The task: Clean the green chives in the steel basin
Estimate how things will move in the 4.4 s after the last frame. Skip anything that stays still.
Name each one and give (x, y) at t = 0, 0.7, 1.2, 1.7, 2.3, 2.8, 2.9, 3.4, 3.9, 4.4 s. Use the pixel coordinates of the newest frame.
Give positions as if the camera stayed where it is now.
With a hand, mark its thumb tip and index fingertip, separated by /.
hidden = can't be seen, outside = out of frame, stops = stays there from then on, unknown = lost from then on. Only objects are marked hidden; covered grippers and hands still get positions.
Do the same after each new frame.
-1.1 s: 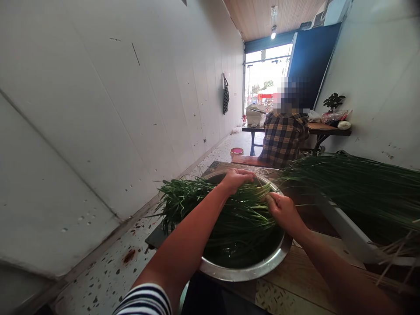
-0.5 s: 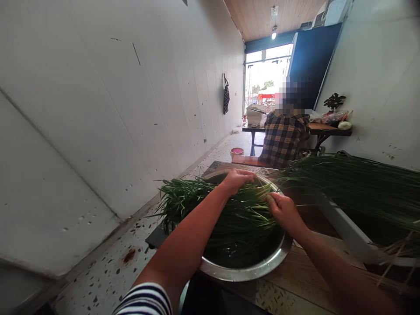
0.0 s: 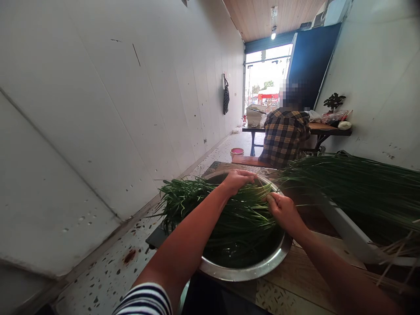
bunch of green chives: (253, 198) (253, 197) (269, 184) (252, 199) (248, 209) (251, 210) (251, 210) (254, 208) stops
left hand: (256, 178)/(258, 178) (245, 180)/(245, 180) (250, 198)/(249, 193) (227, 232)/(222, 223) (248, 192)/(245, 191) (246, 193)/(246, 192) (244, 194)/(247, 192) (240, 187)/(245, 186) (249, 196)/(248, 195) (252, 186)/(252, 184)
right hand: (267, 196)/(263, 205) (268, 196)/(265, 204) (294, 181)/(286, 184) (284, 193)/(280, 203) (269, 205)/(270, 211) stops

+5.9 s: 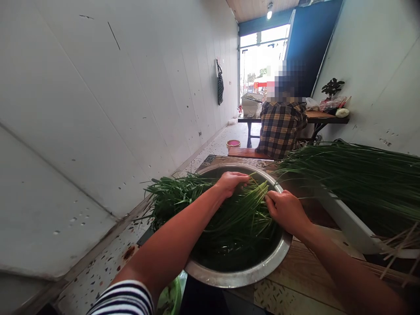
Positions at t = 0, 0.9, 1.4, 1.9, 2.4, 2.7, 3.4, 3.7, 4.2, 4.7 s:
left hand: (253, 178)/(250, 178) (251, 178)/(251, 178) (253, 178)/(251, 178) (251, 178)/(251, 178) (253, 179)/(252, 178) (254, 181)/(254, 180) (247, 187)/(249, 187) (249, 188)/(251, 187) (246, 180)/(249, 179) (245, 185)/(245, 184)

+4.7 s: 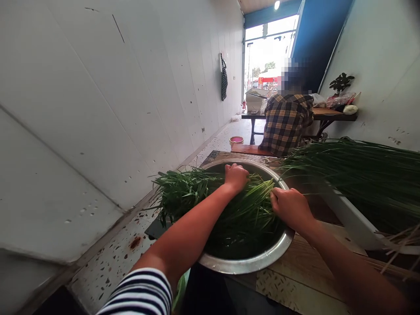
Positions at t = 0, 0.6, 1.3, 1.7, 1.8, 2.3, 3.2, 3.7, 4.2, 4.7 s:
left hand: (248, 179)/(249, 179) (258, 175)/(258, 173) (262, 175)/(259, 174) (260, 175)/(259, 173) (260, 175)/(259, 173) (260, 175)/(259, 173) (260, 175)/(259, 174) (260, 178)/(262, 176) (248, 177)/(251, 176) (249, 177)/(251, 176)

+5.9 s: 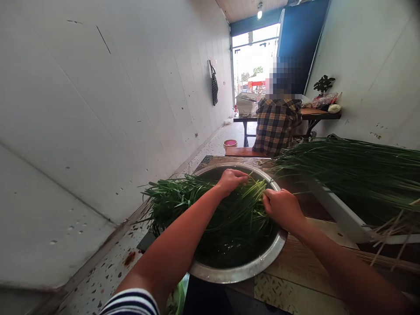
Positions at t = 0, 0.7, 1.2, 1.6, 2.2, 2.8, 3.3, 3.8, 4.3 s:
left hand: (249, 178)/(251, 178) (249, 178)/(251, 177) (248, 178)/(251, 177) (249, 179)/(251, 177) (243, 177)/(246, 177) (240, 177)/(241, 173) (241, 182)/(241, 180) (243, 177)/(247, 177) (246, 176)/(250, 176)

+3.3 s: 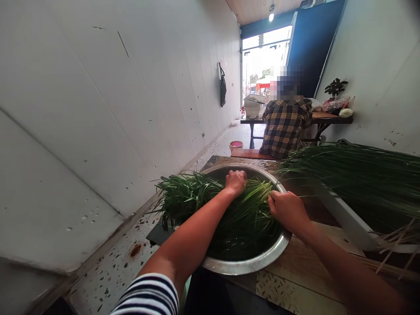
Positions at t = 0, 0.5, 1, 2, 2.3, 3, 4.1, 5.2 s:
left hand: (247, 182)/(247, 180) (249, 178)/(253, 177) (252, 176)/(256, 177) (254, 178)/(257, 179) (259, 182)/(263, 182) (236, 222)/(227, 226) (210, 167)/(214, 166) (254, 170)/(254, 168)

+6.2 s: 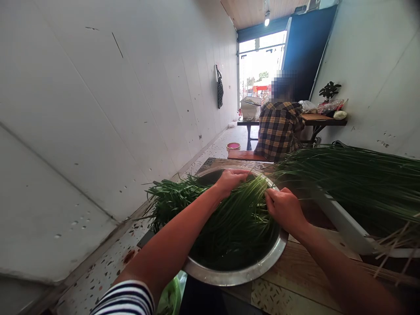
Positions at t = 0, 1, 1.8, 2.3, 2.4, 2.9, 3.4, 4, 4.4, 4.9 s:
left hand: (249, 175)/(253, 173) (243, 187)/(244, 185) (245, 181)/(248, 180) (249, 177)/(250, 179) (249, 177)/(250, 179) (250, 180)/(252, 180) stops
right hand: (267, 193)/(270, 203) (272, 204)/(278, 214) (267, 199)/(271, 207) stops

